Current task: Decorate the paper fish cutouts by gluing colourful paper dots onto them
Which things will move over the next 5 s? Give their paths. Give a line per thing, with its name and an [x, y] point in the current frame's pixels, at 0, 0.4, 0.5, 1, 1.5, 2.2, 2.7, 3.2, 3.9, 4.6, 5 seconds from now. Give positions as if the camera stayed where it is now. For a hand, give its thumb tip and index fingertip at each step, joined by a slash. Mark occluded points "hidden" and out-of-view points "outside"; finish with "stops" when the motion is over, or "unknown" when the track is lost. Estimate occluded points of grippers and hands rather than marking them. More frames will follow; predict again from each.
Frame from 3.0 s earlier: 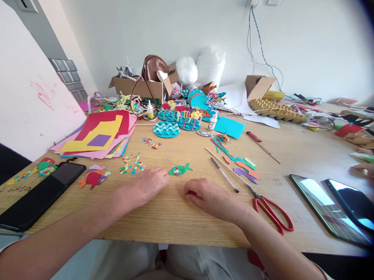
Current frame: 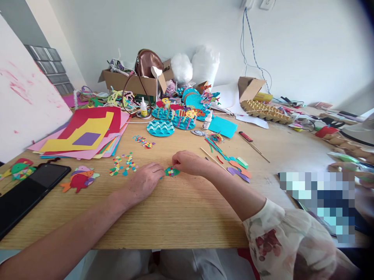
left hand: [160, 174]/[165, 178] [160, 175]/[165, 178] [160, 174]/[165, 178] [160, 174]/[165, 178] [161, 174]/[164, 178] [159, 174]/[164, 177] [159, 174]/[164, 177] [160, 174]/[164, 177] [160, 174]/[165, 177] [160, 174]/[165, 178] [154, 166]/[162, 165]

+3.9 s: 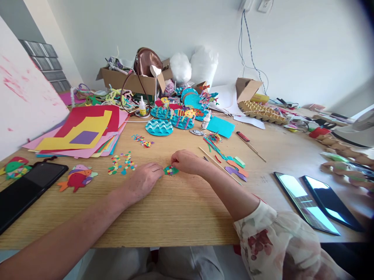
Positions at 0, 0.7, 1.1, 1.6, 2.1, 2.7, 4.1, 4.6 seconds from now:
small yellow paper dot: hidden hidden hidden hidden hidden hidden [121, 158] [142, 156]
left hand: [159, 173]/[164, 176] [159, 173]/[163, 177] [153, 165]/[161, 164] [115, 152]/[120, 153] [113, 165]/[116, 167] [114, 164]/[113, 168] [119, 164]/[120, 162] [139, 166]/[141, 158]
right hand: [175, 164]/[173, 167] [175, 165]/[172, 167] [182, 162]/[177, 166] [185, 168]/[180, 171] [188, 166]/[184, 169] [190, 165]/[186, 168] [186, 169]/[182, 173] [168, 166]/[163, 170]

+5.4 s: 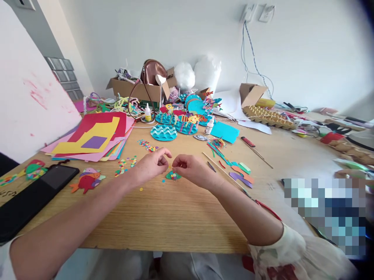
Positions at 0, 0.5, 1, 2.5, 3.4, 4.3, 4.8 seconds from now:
small yellow paper dot: [171, 158] [172, 161] [181, 170] [177, 170] [177, 171] [176, 172] hidden
left hand: [168, 167]/[171, 159] [169, 169]/[173, 162] [160, 175]/[166, 177] [163, 178]/[166, 181] [163, 178]/[166, 181] [163, 178]/[166, 181] [166, 173]/[167, 166]
right hand: [175, 169]/[173, 171] [175, 170]/[173, 174] [184, 170]/[182, 173] [177, 173]/[179, 173] [179, 172]/[177, 175] [179, 172]/[177, 174] [177, 171]/[173, 173]

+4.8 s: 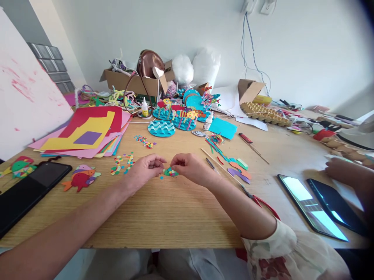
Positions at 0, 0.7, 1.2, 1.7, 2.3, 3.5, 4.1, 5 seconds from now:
small yellow paper dot: [165, 163] [171, 161] [179, 166] [178, 169] [177, 169] [178, 168] [177, 169] hidden
left hand: [165, 170]/[166, 163] [173, 168]/[172, 160] [168, 166]/[172, 163] [161, 172]/[167, 176] [161, 173]/[166, 176] [161, 173]/[166, 176] [161, 173]/[166, 176] [147, 154]/[154, 154]
right hand: [176, 167]/[171, 170] [175, 168]/[171, 172] [182, 168]/[179, 171] [181, 171]/[179, 174] [180, 171]/[178, 174] [182, 169]/[180, 172] [180, 169]/[178, 173] [181, 169]/[183, 175]

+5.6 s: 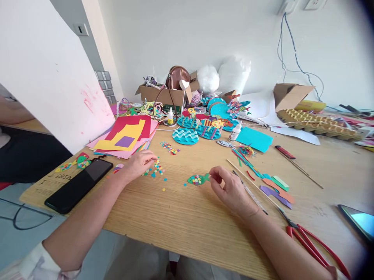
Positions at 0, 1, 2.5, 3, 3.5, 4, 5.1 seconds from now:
small coloured paper dot: hidden hidden [173, 159] [197, 165] [197, 172] [198, 173] [203, 177]
left hand: [154, 160]/[157, 162] [165, 169]/[161, 171] [167, 166]/[169, 169] [198, 170]/[196, 165] [197, 173]/[196, 168] [198, 174]/[197, 172] [183, 181]/[188, 185]
right hand: [213, 180]/[210, 180] [220, 176]/[215, 174] [216, 177]/[212, 176] [201, 174]/[199, 176] [200, 175]/[199, 178] [201, 176]/[200, 180] [205, 181]/[204, 183]

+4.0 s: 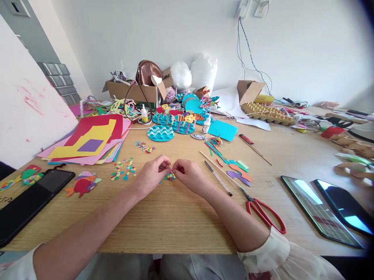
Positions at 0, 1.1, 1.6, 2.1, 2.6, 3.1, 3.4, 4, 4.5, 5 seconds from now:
left hand: [171, 169]/[170, 167] [158, 178]/[164, 182] [158, 178]/[164, 182] [158, 178]/[163, 182] [157, 178]/[164, 182] [158, 178]/[164, 182] [157, 178]/[163, 183] [158, 178]/[164, 182] [142, 160]/[145, 160] [129, 171]/[132, 172]
right hand: [175, 171]/[173, 174] [180, 175]/[179, 177] [180, 175]/[178, 177] [181, 175]/[179, 176] [181, 173]/[178, 175] [180, 174]/[177, 177] [182, 173]/[178, 176] [182, 174]/[177, 178] [185, 165]/[181, 167] [184, 167]/[181, 169]

